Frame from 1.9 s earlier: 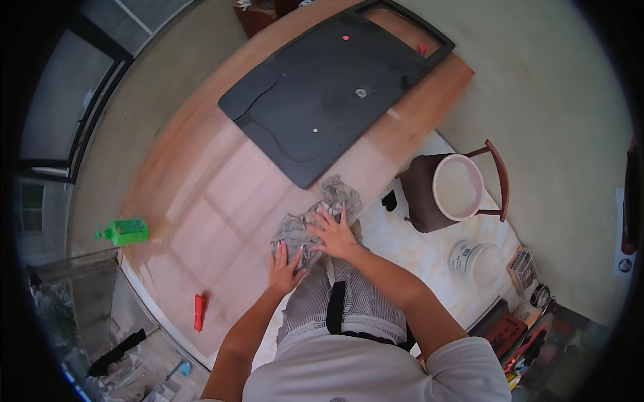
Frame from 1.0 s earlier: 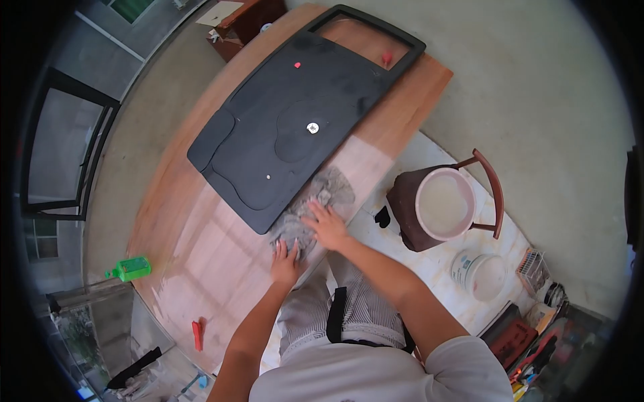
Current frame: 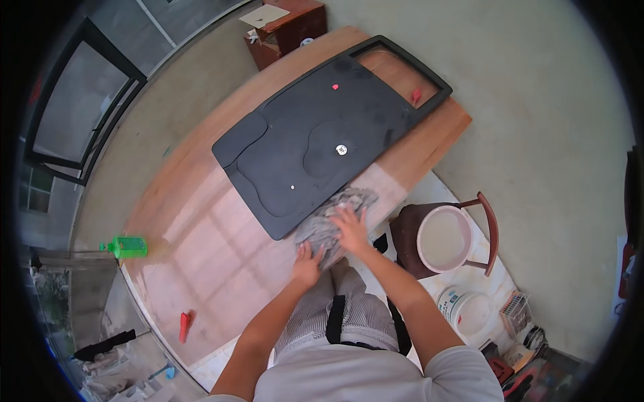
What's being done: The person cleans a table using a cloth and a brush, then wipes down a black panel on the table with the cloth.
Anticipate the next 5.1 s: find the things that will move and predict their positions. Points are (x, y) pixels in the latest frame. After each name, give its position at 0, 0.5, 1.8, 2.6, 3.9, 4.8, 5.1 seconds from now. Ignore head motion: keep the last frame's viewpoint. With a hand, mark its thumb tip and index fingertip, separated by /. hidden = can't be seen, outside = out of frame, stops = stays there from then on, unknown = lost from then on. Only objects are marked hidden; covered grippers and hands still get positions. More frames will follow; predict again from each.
gray cleaning cloth: (333, 221) (341, 215) (401, 157) (388, 171) (398, 165) stops
left hand: (316, 265)/(322, 245) (312, 273)/(321, 255) (394, 207)/(399, 184) (382, 217)/(389, 195) (381, 220)/(388, 200) stops
right hand: (336, 236)/(332, 220) (318, 256)/(331, 235) (408, 178)/(407, 156) (396, 185)/(388, 166) (390, 200)/(395, 172) stops

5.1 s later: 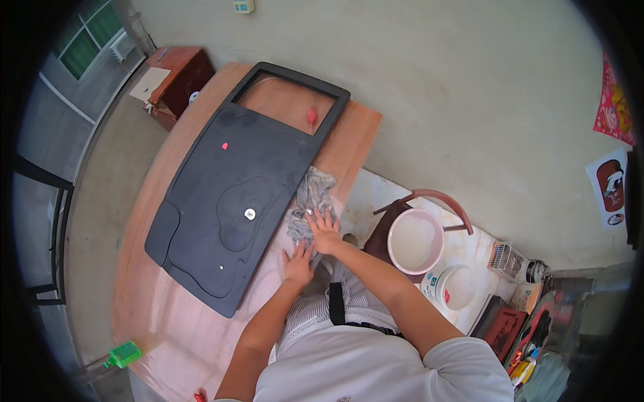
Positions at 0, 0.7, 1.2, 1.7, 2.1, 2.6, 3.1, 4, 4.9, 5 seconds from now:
gray cleaning cloth: (313, 207) (312, 206) (317, 197) (334, 139) (349, 136) (351, 121) (351, 113) (358, 123) (329, 166) (310, 206)
left hand: (310, 268)/(311, 243) (313, 269)/(311, 245) (329, 245)/(321, 226) (354, 167)/(346, 154) (366, 160)/(359, 147) (365, 151)/(362, 149) (356, 138)/(348, 119) (357, 166)/(348, 154) (321, 262)/(291, 243) (321, 265)/(293, 243)
right hand: (313, 242)/(308, 214) (313, 243)/(309, 215) (321, 221)/(319, 198) (346, 147)/(339, 130) (370, 133)/(361, 116) (359, 139)/(352, 120) (361, 117)/(353, 104) (370, 140)/(358, 134) (321, 184)/(316, 164) (310, 221)/(295, 205)

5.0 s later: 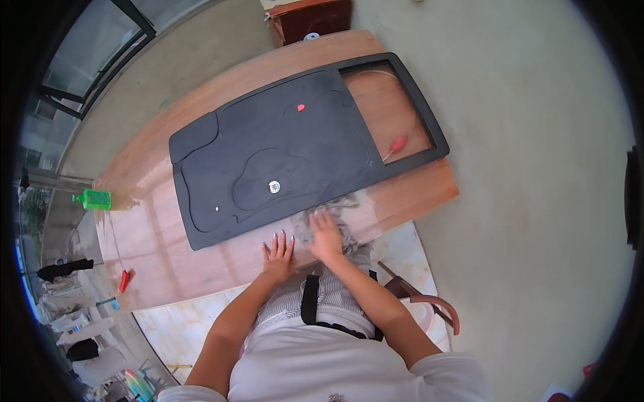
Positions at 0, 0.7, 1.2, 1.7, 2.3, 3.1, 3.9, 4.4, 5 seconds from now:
gray cleaning cloth: (330, 223) (312, 234) (303, 239) (299, 239) (365, 214) (349, 222) (334, 217) (314, 232) (307, 242)
left hand: (298, 275)/(291, 238) (276, 273)/(270, 246) (279, 254)/(278, 244) (283, 257)/(278, 233) (295, 267)/(291, 240) (282, 270)/(284, 249) (310, 230)/(304, 225) (284, 253)/(280, 243) (316, 267)/(313, 236)
right hand: (319, 236)/(319, 212) (300, 248)/(297, 229) (256, 272)/(252, 262) (290, 248)/(292, 230) (360, 206)/(366, 193) (327, 226)/(328, 224) (370, 211)/(364, 202) (333, 235)/(341, 223) (331, 244)/(324, 223)

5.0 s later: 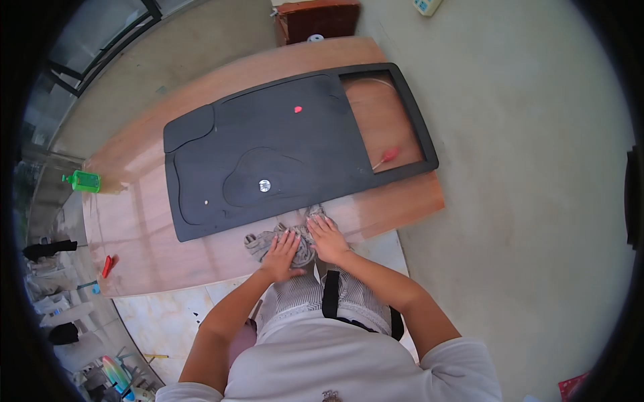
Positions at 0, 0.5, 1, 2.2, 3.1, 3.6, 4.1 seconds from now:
gray cleaning cloth: (293, 242) (323, 223) (387, 201) (403, 158) (330, 181) (297, 160) (302, 172)
left hand: (300, 268)/(299, 237) (332, 236)/(336, 210) (386, 227)/(397, 204) (375, 188)/(380, 166) (271, 214)/(244, 192) (265, 216)/(235, 197) (266, 215)/(236, 198)
right hand: (316, 246)/(310, 225) (358, 229)/(354, 213) (423, 203)/(423, 187) (421, 167)/(425, 154) (322, 205)/(324, 170) (288, 148)/(291, 124) (328, 190)/(324, 175)

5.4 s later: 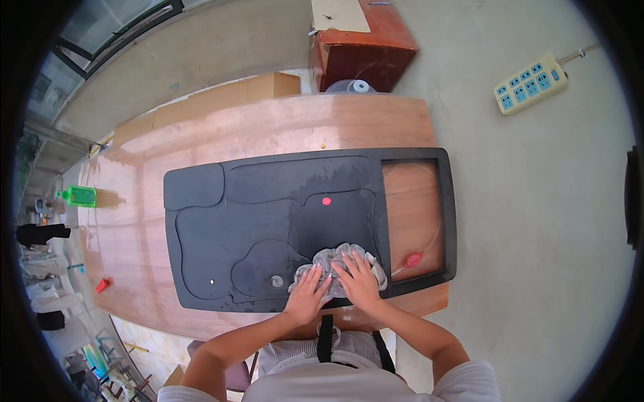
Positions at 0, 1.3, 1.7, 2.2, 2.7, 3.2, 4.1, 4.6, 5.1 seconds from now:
gray cleaning cloth: (337, 269) (334, 259) (334, 260) (334, 260) (336, 242) (341, 226) (342, 223) (330, 227) (331, 227)
small pink-red scrap: (326, 201) (328, 203) (328, 203) (331, 202) (318, 185) stops
left hand: (327, 300)/(330, 278) (333, 209)/(325, 199) (330, 208)/(323, 198) (332, 206)/(326, 199) (306, 215)/(310, 204) (320, 247)/(310, 219) (322, 247)/(309, 217) outside outside
right hand: (341, 277)/(333, 262) (342, 263)/(330, 249) (342, 264)/(330, 249) (342, 263)/(330, 250) (339, 240)/(335, 221) (332, 230)/(332, 213) stops

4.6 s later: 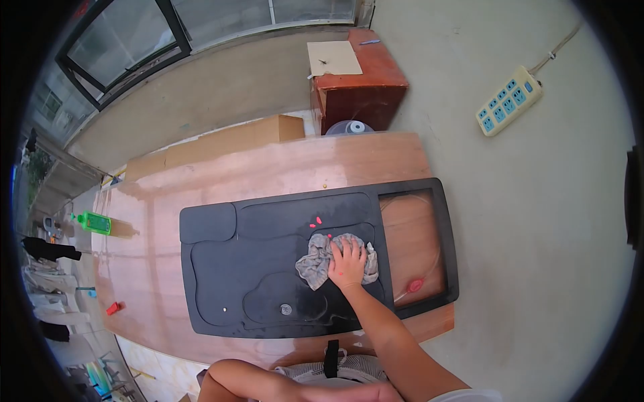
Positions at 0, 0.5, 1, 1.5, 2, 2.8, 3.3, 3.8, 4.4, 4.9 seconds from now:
gray cleaning cloth: (333, 258) (334, 258) (336, 257) (343, 252) (341, 268) (334, 256) (324, 210) (345, 212) (370, 293) (377, 267)
left hand: outside/(388, 394) outside (345, 277)/(351, 262) (328, 255)/(322, 234) (326, 279)/(326, 255) (325, 261)/(320, 237) (306, 207)/(302, 186) (336, 214)/(326, 192) (366, 295)/(364, 271) (370, 273)/(365, 250)
right hand: (332, 260)/(332, 242) (333, 260)/(333, 242) (331, 255)/(333, 242) (337, 252)/(333, 236) (337, 273)/(331, 258) (337, 258)/(329, 239) (315, 204)/(317, 188) (339, 210)/(334, 195) (381, 288)/(372, 271) (386, 271)/(378, 253)

